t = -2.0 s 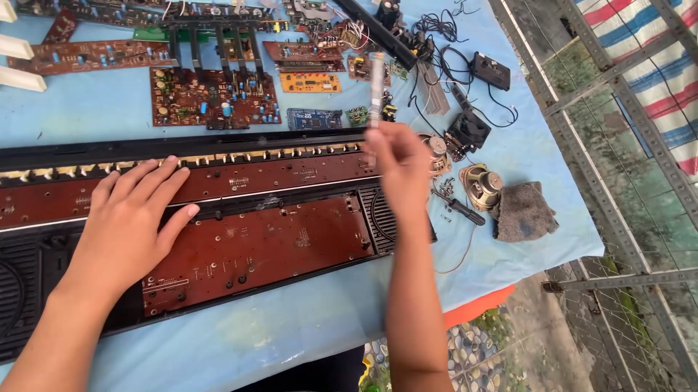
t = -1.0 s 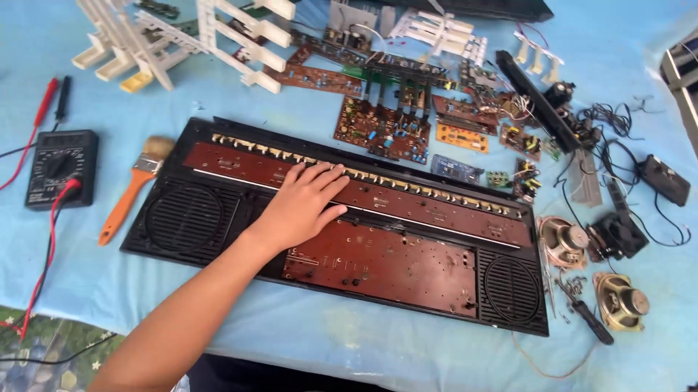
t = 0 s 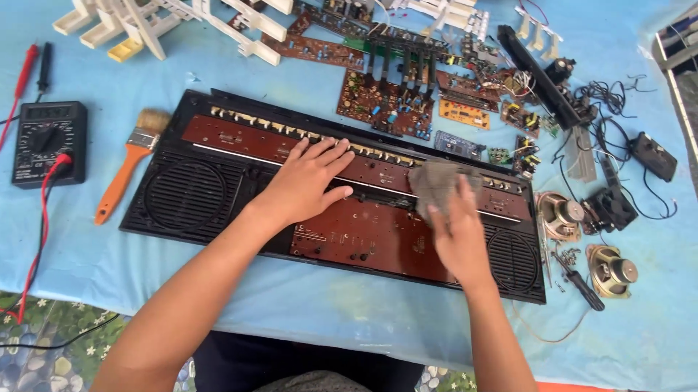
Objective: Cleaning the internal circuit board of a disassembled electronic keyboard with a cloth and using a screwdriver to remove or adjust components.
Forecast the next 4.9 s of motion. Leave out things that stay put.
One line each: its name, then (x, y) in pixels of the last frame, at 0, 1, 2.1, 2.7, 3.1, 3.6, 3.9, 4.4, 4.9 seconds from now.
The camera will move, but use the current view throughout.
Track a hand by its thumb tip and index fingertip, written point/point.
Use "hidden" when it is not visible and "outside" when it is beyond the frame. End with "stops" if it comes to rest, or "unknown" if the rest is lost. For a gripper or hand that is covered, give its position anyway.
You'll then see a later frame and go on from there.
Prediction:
grey cleaning cloth: (438, 185) (524, 188) (306, 199) (225, 205) (161, 139) (121, 176) (168, 136) (260, 187) (352, 215)
left hand: (350, 190)/(351, 158) (348, 198)/(347, 153) (262, 259)/(275, 248) (259, 258)/(270, 251) (258, 259)/(268, 253) (262, 262)/(270, 257) (264, 262)/(268, 258) (268, 263)/(271, 257) (268, 262)/(276, 254)
right hand: (437, 210)/(438, 181) (549, 203)/(545, 185) (374, 227)/(339, 200) (298, 202)/(283, 204) (244, 173)/(218, 164) (207, 189)/(186, 192) (264, 162)/(237, 158) (332, 218)/(294, 205) (408, 272)/(363, 245)

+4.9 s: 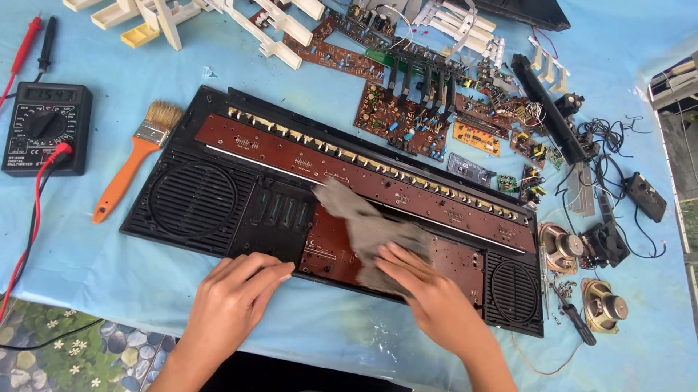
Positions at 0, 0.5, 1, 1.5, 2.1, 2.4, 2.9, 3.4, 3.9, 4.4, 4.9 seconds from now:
grey cleaning cloth: (375, 235) (490, 182) (256, 105) (299, 103) (476, 194) (481, 190) (440, 165) (514, 196) (538, 243) (506, 276) (431, 233)
right hand: (419, 295)/(377, 263) (476, 211)/(467, 206) (234, 145)/(217, 132) (325, 141)/(301, 135) (510, 236)/(492, 222) (495, 214)/(483, 196) (434, 180)/(425, 166) (536, 213)/(522, 207) (577, 269)/(570, 239) (520, 306)/(526, 286) (428, 290)/(428, 258)

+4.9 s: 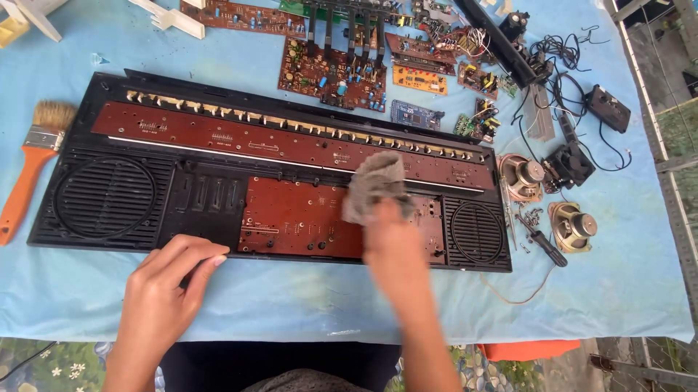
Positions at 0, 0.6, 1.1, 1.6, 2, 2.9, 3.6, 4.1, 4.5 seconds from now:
grey cleaning cloth: (377, 187) (431, 215) (591, 264) (588, 256) (586, 263) stops
black-handled screwdriver: (544, 244) (544, 244) (544, 244) (544, 244) (550, 243) (536, 210) (396, 164) (397, 169) (385, 173)
left hand: (217, 259)/(225, 252) (217, 254)/(224, 254) (219, 253)/(226, 251) (219, 255)/(226, 254) (219, 254)/(225, 253) (220, 257)/(228, 254) (226, 267)/(227, 249) (306, 211)/(291, 194) (316, 216)/(299, 214)
right hand: (385, 247)/(379, 214) (505, 242)/(488, 238) (567, 283)/(586, 287) (590, 274)/(601, 269) (568, 247)/(564, 234) (524, 203)/(541, 206) (391, 166)/(413, 141) (401, 164)/(418, 142) (390, 173)/(402, 144)

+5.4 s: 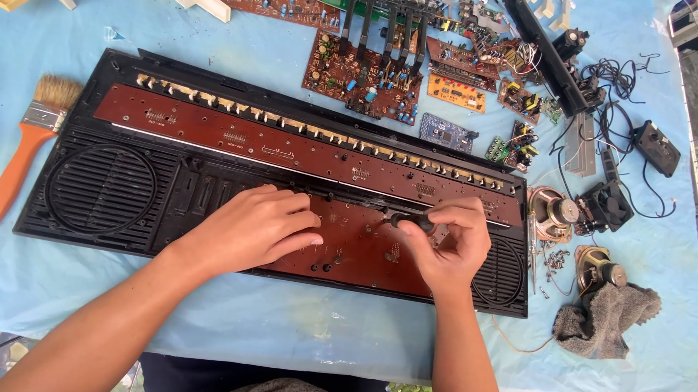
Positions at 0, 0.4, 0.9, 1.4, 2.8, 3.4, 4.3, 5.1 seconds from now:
right hand: (404, 221)/(435, 216) (398, 230)/(424, 220) (409, 220)/(396, 202) (392, 225)/(418, 216) (407, 219)/(431, 212) (414, 216)/(424, 200) (414, 215)/(427, 206) (405, 217)/(426, 207)

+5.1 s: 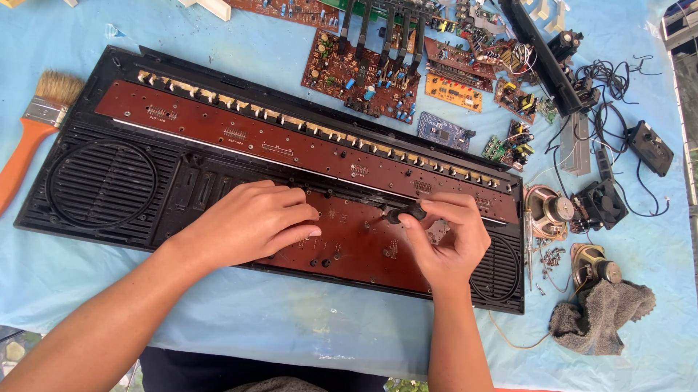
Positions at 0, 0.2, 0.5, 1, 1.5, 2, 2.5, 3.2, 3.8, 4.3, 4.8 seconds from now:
right hand: (404, 212)/(424, 202) (418, 206)/(420, 194) (412, 209)/(424, 196) (415, 205)/(418, 191) (400, 215)/(425, 204) (408, 209)/(424, 197) stops

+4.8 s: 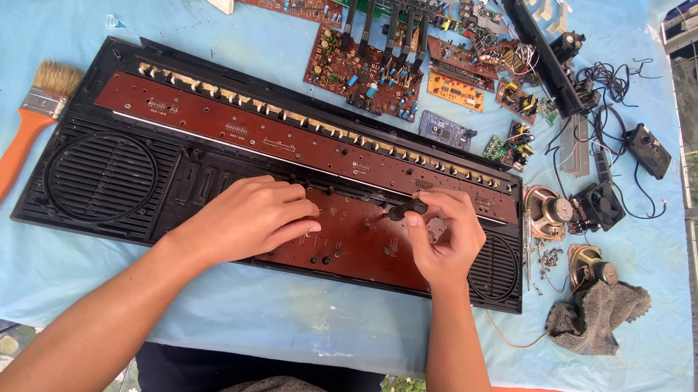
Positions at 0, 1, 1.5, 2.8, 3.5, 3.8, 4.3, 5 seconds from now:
right hand: (412, 210)/(424, 197) (414, 210)/(422, 197) (414, 208)/(423, 196) (415, 209)/(421, 196) (426, 200)/(425, 185) (425, 200)/(424, 181) (428, 197)/(426, 176) (423, 200)/(422, 189)

